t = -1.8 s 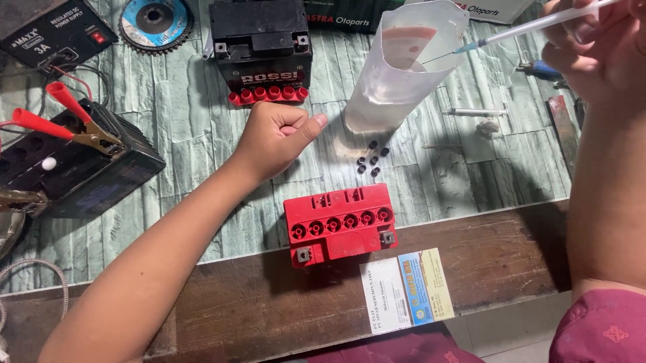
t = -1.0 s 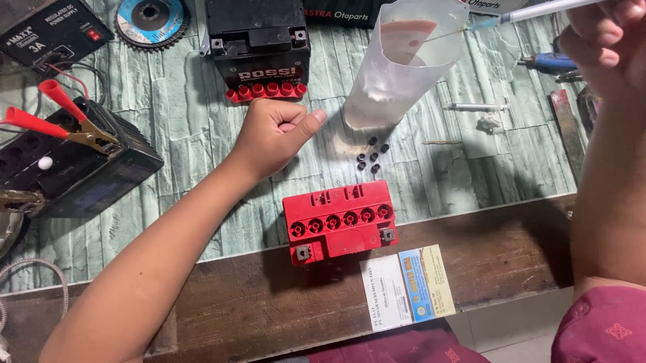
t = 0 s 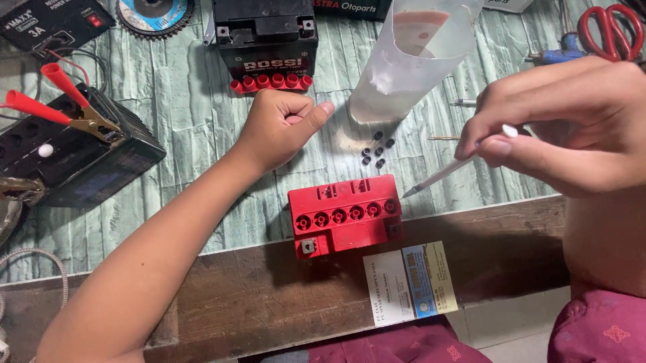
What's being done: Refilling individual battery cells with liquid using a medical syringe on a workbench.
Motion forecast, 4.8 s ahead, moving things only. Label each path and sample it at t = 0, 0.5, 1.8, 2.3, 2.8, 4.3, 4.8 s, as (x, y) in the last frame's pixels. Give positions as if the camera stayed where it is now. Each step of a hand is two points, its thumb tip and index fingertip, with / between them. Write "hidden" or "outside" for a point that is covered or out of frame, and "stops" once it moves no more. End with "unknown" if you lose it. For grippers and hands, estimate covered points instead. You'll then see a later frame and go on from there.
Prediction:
thin syringe with blue needle hub: (451, 168) (415, 206) (425, 206) (418, 208) (419, 207) (429, 212) (427, 214)
left hand: (329, 107)/(283, 130) (330, 107)/(285, 132) (406, 206)/(405, 206) (412, 200)/(383, 214) (415, 200)/(380, 212) (394, 176)/(381, 211) (393, 178)/(383, 210)
right hand: (479, 141)/(468, 147) (432, 210)/(412, 205) (442, 212)/(438, 194) (430, 210)/(441, 199) (441, 214)/(440, 196) (506, 185)/(505, 179) (504, 197)/(508, 185)

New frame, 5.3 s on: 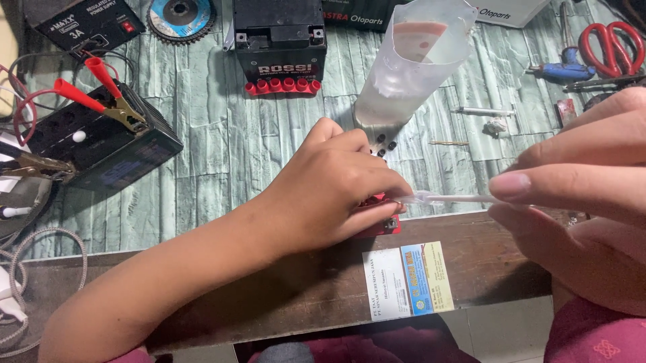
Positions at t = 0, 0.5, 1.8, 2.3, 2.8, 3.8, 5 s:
thin syringe with blue needle hub: (424, 198) (473, 197) outside (512, 9) (523, 3) stops
left hand: (401, 209)/(402, 200) (419, 196)/(434, 182) (330, 120)/(307, 132) (327, 127)/(305, 138) stops
right hand: (501, 208)/(512, 178) (632, 181)/(451, 188) outside outside/(556, 4) outside outside (632, 9)/outside

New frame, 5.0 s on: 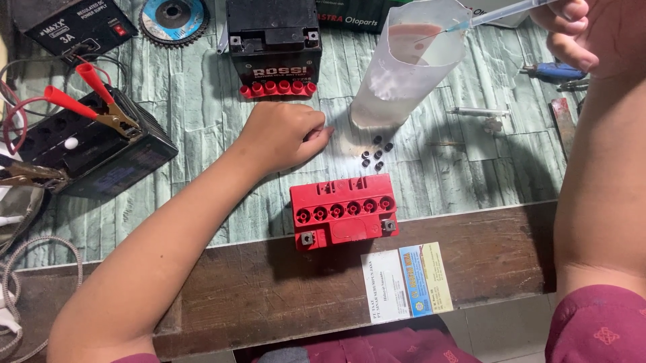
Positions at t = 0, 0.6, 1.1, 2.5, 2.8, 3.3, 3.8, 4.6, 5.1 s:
thin syringe with blue needle hub: (515, 9) (514, 10) (513, 12) (529, 21) (531, 19) (504, 28) (498, 34) (450, 56) (490, 21)
left hand: (321, 130)/(300, 144) (321, 129)/(300, 143) (321, 129)/(299, 144) (325, 135)/(304, 145) (325, 134)/(304, 145) (341, 132)/(339, 110) (341, 137)/(338, 121) (341, 140)/(338, 127) (335, 115)/(337, 115)
right hand: (627, 13)/outside outside outside outside/(552, 11) outside/(563, 10) outside/(548, 13) (581, 4)/(533, 19) (504, 29)/(468, 44) (515, 20)/(511, 19)

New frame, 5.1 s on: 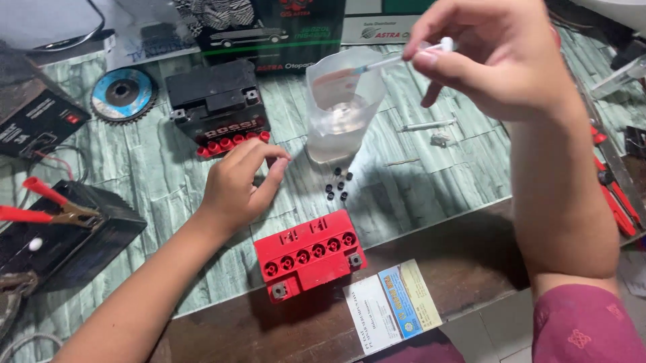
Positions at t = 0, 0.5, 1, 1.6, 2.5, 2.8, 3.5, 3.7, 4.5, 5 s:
thin syringe with blue needle hub: (394, 61) (409, 242) (365, 242) (355, 231) (363, 231) (356, 235) (352, 238) (354, 236) (360, 238) (366, 239)
left hand: (282, 161)/(285, 160) (370, 280)/(366, 230) (354, 256)/(353, 240) (353, 243)/(352, 221) (355, 246)/(351, 225) (347, 234)/(349, 229) (351, 236)/(352, 232) (349, 236)/(351, 230) (352, 241)/(353, 234) (353, 236)/(348, 239)
right hand: (413, 57)/(412, 55) (454, 233)/(423, 233) (372, 245)/(346, 237) (352, 225)/(338, 225) (361, 242)/(356, 234) (353, 246)/(361, 235) (350, 238)/(359, 224) (352, 234)/(360, 221) (378, 232)/(386, 212) (406, 228)/(416, 212)

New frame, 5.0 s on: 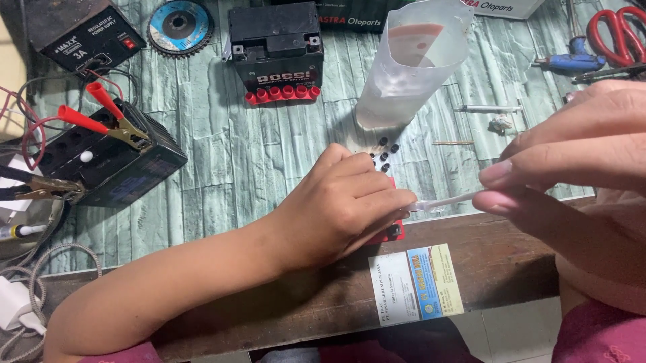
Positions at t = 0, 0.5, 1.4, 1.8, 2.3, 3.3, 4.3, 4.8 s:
thin syringe with blue needle hub: (423, 206) (430, 211) (642, 97) (604, 16) (562, 11) (564, 11) (562, 3) (564, 3)
left hand: (407, 201)/(400, 205) (406, 199)/(395, 204) (328, 102)/(322, 119) (326, 114)/(316, 131) (333, 125)/(319, 137) (337, 131)/(324, 136) (344, 150)/(342, 135) (343, 151)/(341, 135)
right hand: (474, 199)/(491, 183) (523, 280)/(416, 227) outside/(609, 97) outside/(583, 18) outside/(542, 14) outside/(542, 17) outside/(548, 2) outside

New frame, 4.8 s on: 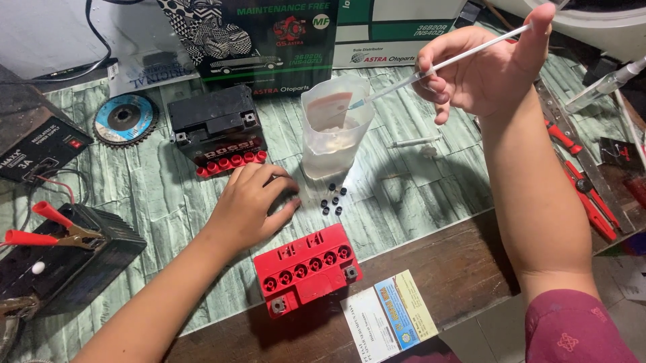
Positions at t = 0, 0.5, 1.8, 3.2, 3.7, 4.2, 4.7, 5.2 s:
thin syringe with blue needle hub: (429, 72) (430, 70) (431, 71) (419, 77) (417, 79) stops
right hand: (549, 9)/(423, 69) (538, 11)/(426, 66) (526, 16)/(436, 64) (500, 31)/(437, 67) (493, 36)/(438, 68) (490, 39)/(441, 67) (487, 43)/(438, 68) (485, 46)/(439, 69)

